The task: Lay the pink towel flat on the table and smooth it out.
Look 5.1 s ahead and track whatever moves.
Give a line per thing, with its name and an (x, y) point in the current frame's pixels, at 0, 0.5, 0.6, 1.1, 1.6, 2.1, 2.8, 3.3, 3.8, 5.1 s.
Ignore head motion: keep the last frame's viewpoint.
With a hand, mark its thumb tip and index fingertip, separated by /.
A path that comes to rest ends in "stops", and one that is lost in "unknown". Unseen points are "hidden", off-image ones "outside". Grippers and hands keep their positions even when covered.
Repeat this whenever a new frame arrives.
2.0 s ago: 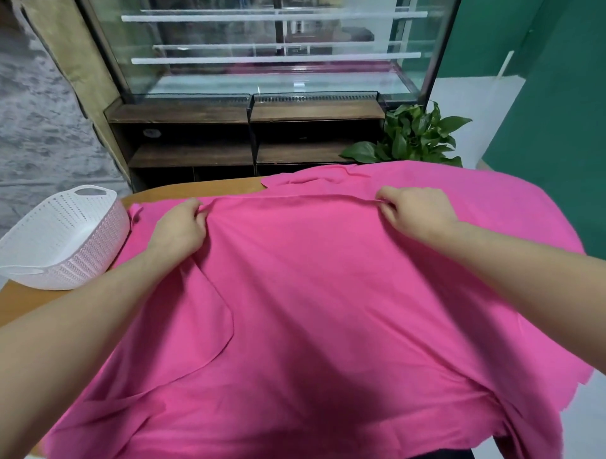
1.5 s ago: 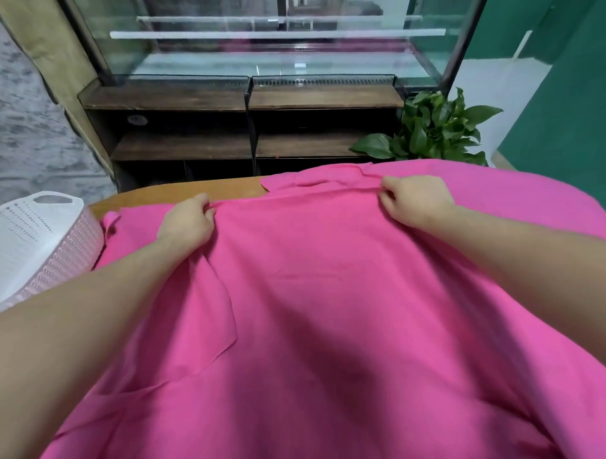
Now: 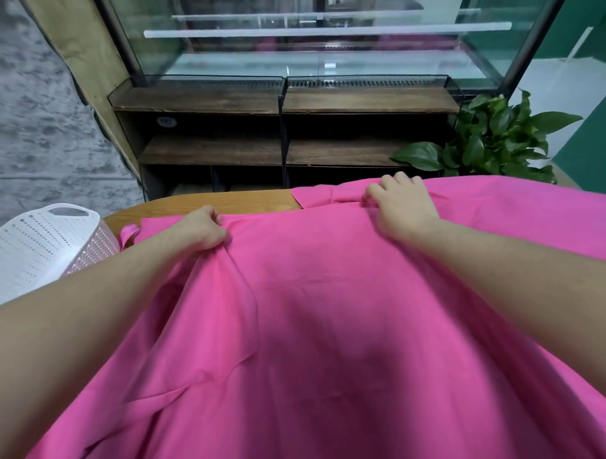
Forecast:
pink towel: (331, 336) (326, 334) (322, 331) (311, 326) (299, 326) (296, 322) (292, 327) (290, 325) (273, 327) (247, 332)
left hand: (223, 238)/(220, 227) (170, 237)/(179, 244) (171, 228)/(178, 234) (190, 200)/(196, 210) (169, 246)/(162, 238) (143, 236)/(157, 228) (120, 231)/(110, 220) (122, 251)/(124, 225) (140, 220)/(114, 191) (95, 279)/(96, 266)
right hand: (379, 209)/(372, 194) (268, 258)/(255, 244) (263, 260)/(252, 244) (251, 229)/(260, 197) (237, 199)/(248, 202) (213, 238)/(208, 234) (212, 262)/(204, 244) (215, 263)/(209, 243) (149, 209)/(156, 214) (144, 219)/(157, 222)

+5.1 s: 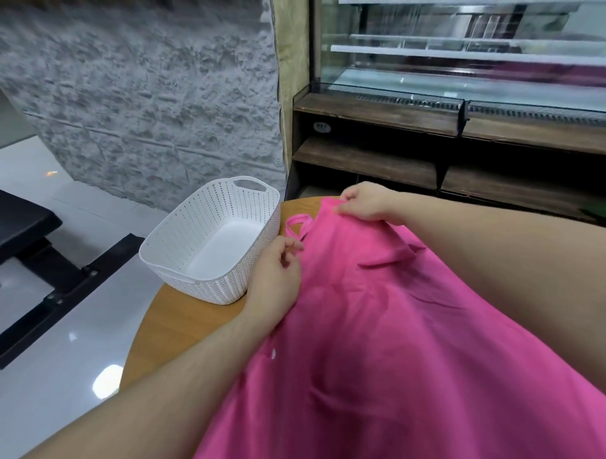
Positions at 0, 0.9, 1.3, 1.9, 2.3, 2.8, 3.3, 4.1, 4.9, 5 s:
pink towel: (436, 364) (438, 380) (439, 375) (447, 370) (467, 362) (470, 370) (469, 381) (463, 390) (478, 406) (478, 406)
left hand: (297, 259)/(306, 247) (282, 315)/(285, 321) (276, 292)/(268, 303) (269, 306)/(265, 309) (257, 346)/(264, 345) outside outside outside outside outside
right hand: (335, 213)/(342, 218) (337, 213)/(331, 197) (356, 203)/(343, 208) (312, 240)/(300, 235) (275, 343)/(268, 309) (266, 355)/(268, 315) (244, 424)/(250, 366) (265, 440)/(257, 391) outside/(332, 446) outside/(376, 444)

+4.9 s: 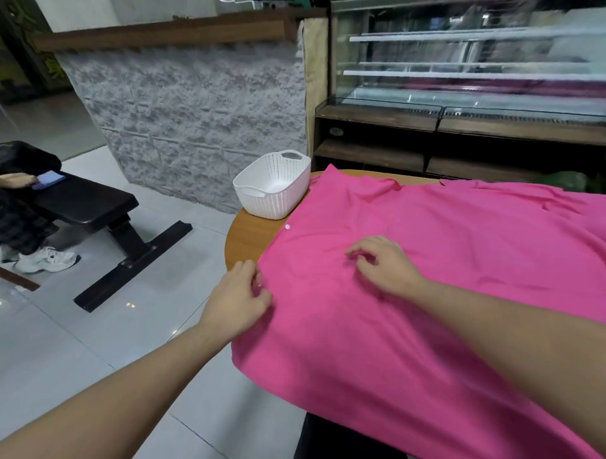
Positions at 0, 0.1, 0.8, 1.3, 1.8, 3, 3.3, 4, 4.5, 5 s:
pink towel: (440, 289) (440, 289) (440, 289) (460, 295) (464, 285) (494, 286) (499, 284) (509, 285) (508, 286) (509, 292)
left hand: (265, 292)/(259, 286) (290, 283)/(288, 282) (492, 241)/(493, 235) (546, 238)/(549, 236) (577, 231)/(600, 196) outside outside outside outside outside
right hand: (363, 260)/(346, 256) (384, 257)/(368, 254) outside outside outside/(601, 214) outside outside outside outside outside

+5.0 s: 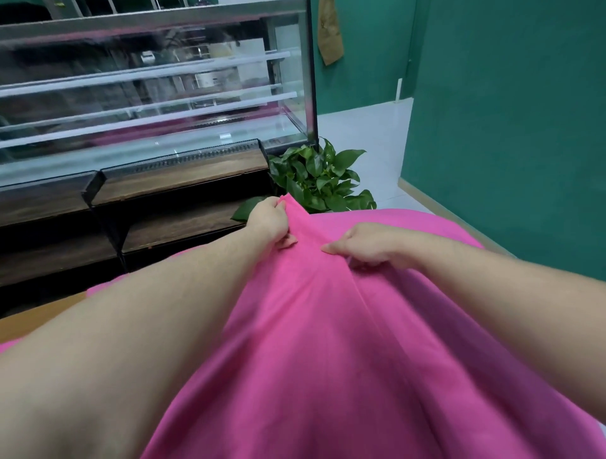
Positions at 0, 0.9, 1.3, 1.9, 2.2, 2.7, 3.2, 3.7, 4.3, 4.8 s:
pink towel: (241, 379) (243, 382) (202, 385) (192, 435) (189, 445) outside outside outside outside outside
left hand: (279, 200)/(289, 206) (300, 242)/(298, 221) (349, 356)/(341, 343) (379, 420)/(360, 363) (373, 424)/(357, 369) outside outside outside outside outside
right hand: (319, 247)/(342, 261) (348, 328)/(375, 321) (376, 350)/(395, 358) (424, 435)/(457, 458) outside outside outside unknown

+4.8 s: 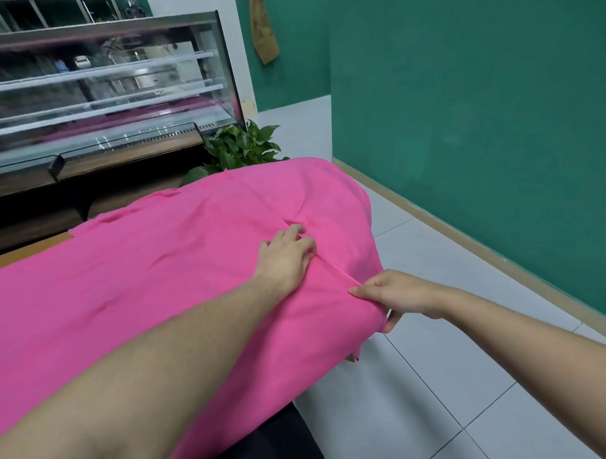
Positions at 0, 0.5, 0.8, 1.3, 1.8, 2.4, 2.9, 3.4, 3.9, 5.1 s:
pink towel: (161, 303) (157, 306) (125, 335) (126, 336) (117, 324) (97, 311) (109, 306) (106, 304) (110, 302) (107, 279)
left hand: (311, 251)/(312, 249) (313, 265)/(314, 256) (191, 295)/(189, 276) (99, 331)/(84, 312) (19, 333)/(10, 320) outside (20, 266)/(21, 264) (15, 270)/(2, 272) (23, 267)/(20, 262) outside
right hand: (347, 290)/(366, 308) (360, 301)/(381, 300) (337, 275)/(354, 279) (106, 342)/(99, 316) (126, 283)/(124, 261) (116, 236)/(103, 227) (143, 220)/(148, 213) (150, 223)/(151, 213) (156, 214)/(152, 203) (174, 163)/(169, 164)

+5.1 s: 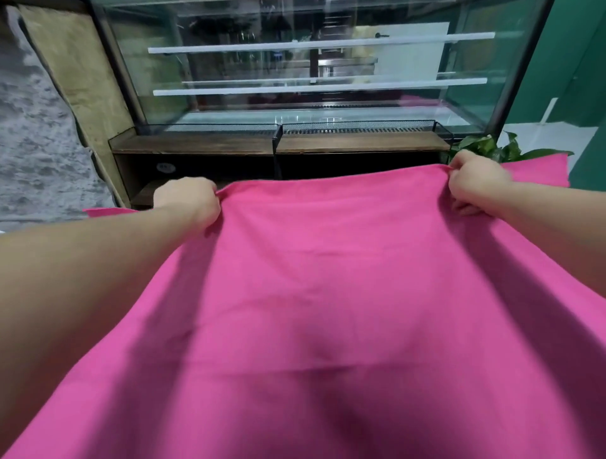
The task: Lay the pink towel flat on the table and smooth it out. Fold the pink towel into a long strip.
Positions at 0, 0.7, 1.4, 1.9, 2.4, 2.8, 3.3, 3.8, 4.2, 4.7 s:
pink towel: (322, 322) (319, 333) (302, 356) (286, 333) (333, 415) stops
left hand: (211, 197)/(211, 204) (218, 243)/(219, 237) (175, 266)/(174, 262) (149, 243)/(152, 233) (221, 359)/(229, 335) outside outside outside outside outside
right hand: (460, 177)/(448, 175) (415, 217)/(414, 215) (353, 297)/(332, 282) (317, 285)/(304, 276) (346, 374)/(317, 338) outside outside outside outside outside

